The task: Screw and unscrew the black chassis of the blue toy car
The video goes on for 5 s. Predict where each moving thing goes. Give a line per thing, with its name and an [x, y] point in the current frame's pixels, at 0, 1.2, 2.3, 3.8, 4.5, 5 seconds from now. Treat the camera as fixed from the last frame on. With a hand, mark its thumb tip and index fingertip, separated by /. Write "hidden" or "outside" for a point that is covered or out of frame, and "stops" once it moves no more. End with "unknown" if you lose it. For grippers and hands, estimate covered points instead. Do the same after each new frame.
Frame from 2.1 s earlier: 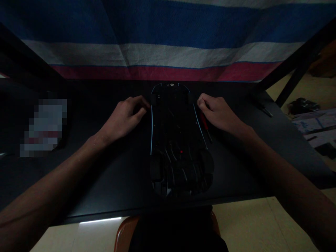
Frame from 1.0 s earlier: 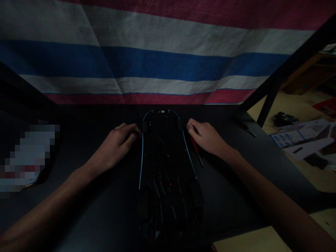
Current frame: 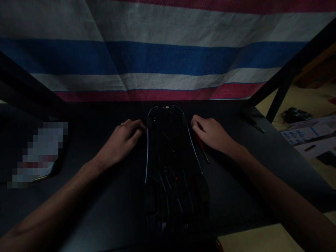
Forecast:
red-handled screwdriver: [201, 146] [201, 146] [204, 132] [205, 129] stops
left hand: [144, 129]/[146, 134] [143, 130]/[146, 134] [150, 122]/[146, 113] [156, 130]/[151, 116] stops
right hand: [193, 126]/[194, 129] [193, 126]/[194, 130] [196, 118]/[196, 128] [203, 125]/[193, 122] [200, 125]/[190, 122] [202, 127]/[188, 118]

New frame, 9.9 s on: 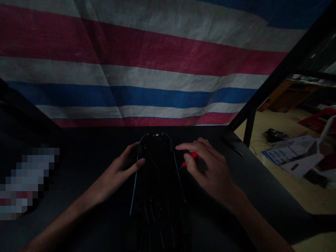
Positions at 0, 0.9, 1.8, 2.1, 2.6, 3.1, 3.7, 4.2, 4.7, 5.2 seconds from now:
left hand: [146, 158]/[144, 144] [146, 157]/[145, 144] [146, 158]/[143, 143] [145, 158]/[144, 144] [145, 158]/[143, 142] [145, 158]/[143, 142] [140, 157]/[137, 139] [176, 182]/[179, 168] [174, 179]/[178, 172] [176, 180]/[178, 175]
right hand: [185, 154]/[175, 150] [182, 156]/[176, 152] [183, 157]/[176, 155] [183, 156]/[176, 152] [184, 158]/[178, 160] [183, 157]/[178, 157] [185, 154]/[178, 153] stops

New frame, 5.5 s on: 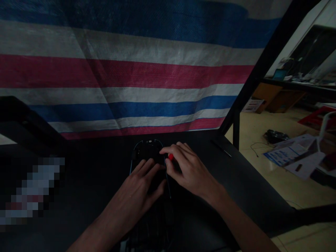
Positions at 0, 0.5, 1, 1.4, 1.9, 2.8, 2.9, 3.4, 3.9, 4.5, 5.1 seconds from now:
red-handled screwdriver: [170, 158] [172, 159] [170, 160] [181, 153] [168, 160] [166, 160] [166, 161] [167, 160] [168, 159] [177, 152] [187, 152]
left hand: [164, 181]/[166, 176] [164, 180]/[166, 174] [163, 181]/[166, 174] [164, 182]/[169, 174] [162, 180]/[167, 179] [160, 175]/[160, 178] [160, 174]/[160, 177] [161, 175]/[158, 177] [161, 177]/[165, 176] [168, 168]/[170, 171] [175, 161]/[181, 160]
right hand: [165, 160]/[159, 157] [167, 159]/[161, 159] [165, 161]/[159, 160] [175, 145]/[177, 157] [164, 161]/[167, 171] [164, 161]/[164, 171] [164, 161]/[165, 171] [164, 161]/[165, 171] [165, 161]/[168, 170] [171, 150]/[173, 160] [181, 141]/[183, 150]

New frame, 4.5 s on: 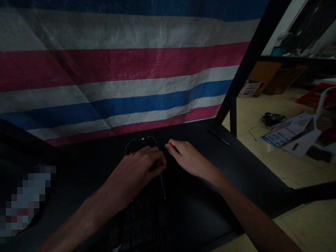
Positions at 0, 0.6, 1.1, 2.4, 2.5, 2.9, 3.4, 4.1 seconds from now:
red-handled screwdriver: [171, 146] [183, 146] [176, 144] [108, 169] [108, 170] [112, 173] [116, 172] [111, 172]
left hand: [163, 165]/[166, 167] [170, 157]/[176, 155] [129, 159]/[128, 147] [122, 169]/[128, 155] [122, 170]/[128, 153] [126, 170]/[129, 153] [124, 170]/[128, 153] [126, 170]/[130, 155]
right hand: [165, 146]/[168, 155] [175, 135]/[178, 144] [172, 131]/[174, 141] [95, 179]/[101, 184] [96, 180]/[101, 184] [102, 182]/[107, 183] [99, 181]/[109, 177] [99, 177]/[104, 179]

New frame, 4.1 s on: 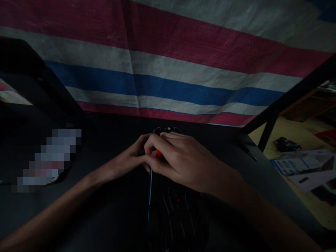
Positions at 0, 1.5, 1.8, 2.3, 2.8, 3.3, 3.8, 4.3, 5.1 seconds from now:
left hand: [159, 155]/[160, 140] [160, 154]/[160, 137] [160, 155]/[161, 138] [159, 154]/[159, 136] [161, 155]/[160, 143] [159, 156]/[158, 147] [157, 156]/[160, 142] [158, 155]/[160, 139] [159, 156]/[159, 144]
right hand: [147, 155]/[148, 159] [150, 156]/[147, 154] [151, 153]/[149, 153] [150, 156]/[152, 159] [152, 157]/[150, 158] [153, 158]/[147, 158] [151, 158]/[143, 158] [151, 158]/[148, 159] [148, 158]/[149, 158]

